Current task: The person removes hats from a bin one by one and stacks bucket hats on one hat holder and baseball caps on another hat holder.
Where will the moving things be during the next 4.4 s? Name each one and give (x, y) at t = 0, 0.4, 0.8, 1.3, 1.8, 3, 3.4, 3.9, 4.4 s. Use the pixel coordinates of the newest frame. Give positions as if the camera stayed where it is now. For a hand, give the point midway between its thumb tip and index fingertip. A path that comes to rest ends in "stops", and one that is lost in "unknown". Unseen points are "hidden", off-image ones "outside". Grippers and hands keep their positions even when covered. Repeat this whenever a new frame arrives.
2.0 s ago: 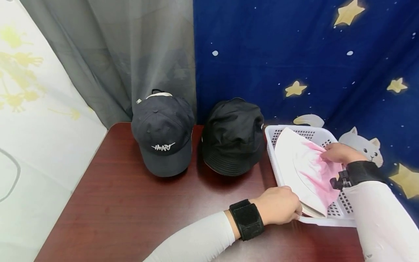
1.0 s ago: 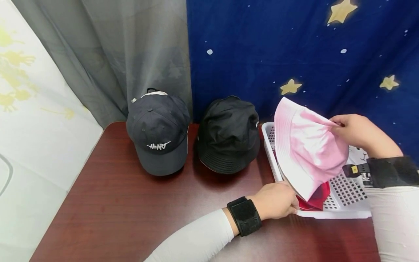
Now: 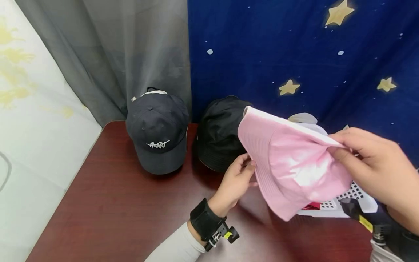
pink bucket hat: hidden (273, 174) (259, 170) (250, 177) (244, 173) (212, 205) (214, 204) (212, 207) (212, 202)

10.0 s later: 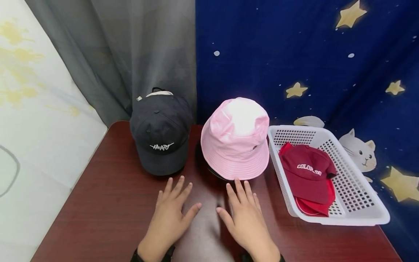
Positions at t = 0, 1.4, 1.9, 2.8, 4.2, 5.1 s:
maroon Colorado baseball cap: (308, 172) (308, 172) (308, 172) (307, 173) (325, 160) (257, 183)
left hand: (200, 195) (294, 207) (301, 220) (301, 223) (304, 210) (234, 174)
right hand: (226, 198) (322, 141) (306, 161) (313, 162) (340, 136) (283, 170)

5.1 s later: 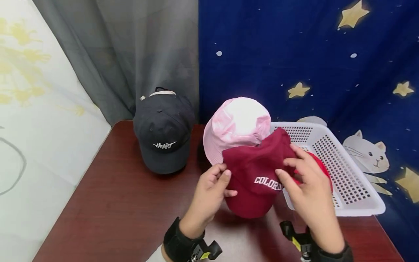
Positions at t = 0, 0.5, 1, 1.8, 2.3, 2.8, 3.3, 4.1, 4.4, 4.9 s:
maroon Colorado baseball cap: (257, 175) (236, 165) (232, 180) (223, 198) (225, 211) (221, 214) (221, 206) (220, 200) (219, 202) (217, 209)
left hand: (236, 172) (204, 171) (199, 181) (189, 183) (195, 193) (192, 189) (189, 192) (185, 181) stops
right hand: (284, 168) (288, 163) (266, 176) (265, 190) (263, 189) (262, 195) (262, 183) (257, 175) (256, 178) (255, 193)

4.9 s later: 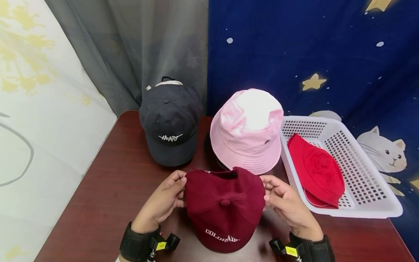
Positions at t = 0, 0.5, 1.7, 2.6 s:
maroon Colorado baseball cap: (225, 208) (221, 209) (170, 131) (169, 115)
left hand: (192, 180) (187, 178) (132, 98) (144, 94)
right hand: (263, 191) (258, 196) (215, 117) (202, 101)

